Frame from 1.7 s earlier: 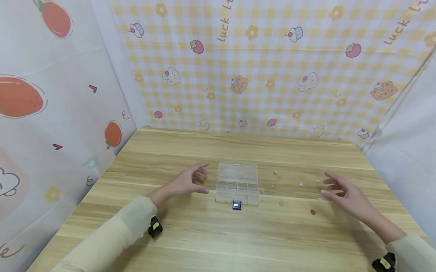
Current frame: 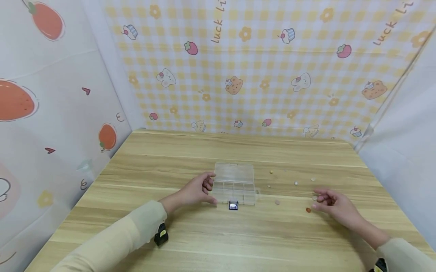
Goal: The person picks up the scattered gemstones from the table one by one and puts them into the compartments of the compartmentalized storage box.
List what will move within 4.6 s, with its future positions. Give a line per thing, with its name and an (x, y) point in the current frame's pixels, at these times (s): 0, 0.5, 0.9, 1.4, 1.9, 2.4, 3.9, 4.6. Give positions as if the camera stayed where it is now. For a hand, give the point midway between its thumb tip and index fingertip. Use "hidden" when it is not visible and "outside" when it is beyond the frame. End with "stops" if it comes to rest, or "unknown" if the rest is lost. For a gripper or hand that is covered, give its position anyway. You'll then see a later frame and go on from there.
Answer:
pale translucent gemstone: (315, 198) (315, 198) (315, 198) (314, 198) (314, 198) (313, 198) (287, 181) (261, 178)
right hand: (313, 200) (312, 199) (313, 199) (313, 199) (312, 200) (312, 200) (286, 183) (258, 180)

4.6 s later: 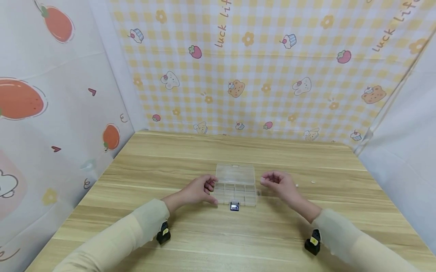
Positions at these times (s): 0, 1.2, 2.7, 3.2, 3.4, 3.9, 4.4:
pale translucent gemstone: (262, 179) (229, 177) (219, 186) stops
right hand: (260, 181) (226, 179) (216, 188) (217, 187) (217, 187) (224, 183) (238, 178)

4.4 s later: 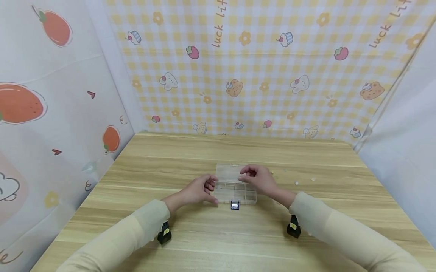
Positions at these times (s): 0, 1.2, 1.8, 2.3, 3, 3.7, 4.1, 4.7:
right hand: (238, 177) (296, 171) (312, 172) (315, 176) (312, 179) stops

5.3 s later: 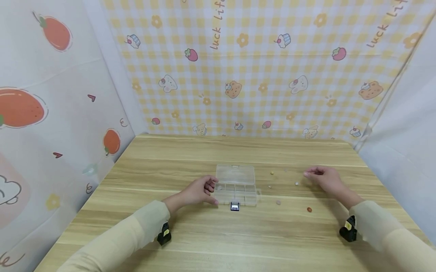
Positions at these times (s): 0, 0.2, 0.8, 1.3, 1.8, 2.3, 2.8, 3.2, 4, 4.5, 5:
small cream gemstone: (305, 173) (300, 172) (284, 174) (264, 176) (248, 176) (237, 178) (231, 181) (229, 183) (229, 186) stops
right hand: (304, 173) (300, 172) (283, 175) (262, 177) (246, 178) (235, 179) (229, 183) (227, 185) (226, 188) (227, 188) (233, 185)

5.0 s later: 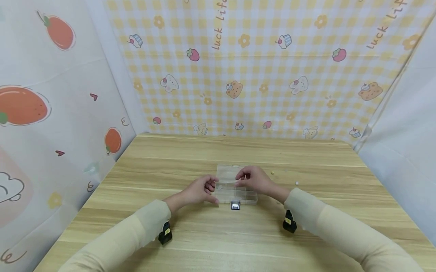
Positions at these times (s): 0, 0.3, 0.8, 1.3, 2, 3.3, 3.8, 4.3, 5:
right hand: (233, 184) (242, 181) (258, 177) (273, 174) (292, 177) (294, 184) (295, 184) (295, 184) (295, 180)

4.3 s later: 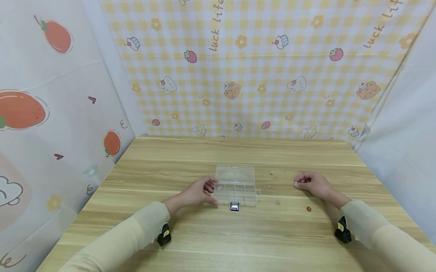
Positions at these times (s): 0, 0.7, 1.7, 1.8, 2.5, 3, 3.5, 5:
white gemstone: (296, 184) (296, 179) (283, 174) (281, 174) (264, 177) (250, 179) (242, 182) (239, 187)
right hand: (293, 184) (294, 180) (281, 175) (278, 174) (261, 179) (247, 180) (239, 183) (236, 189)

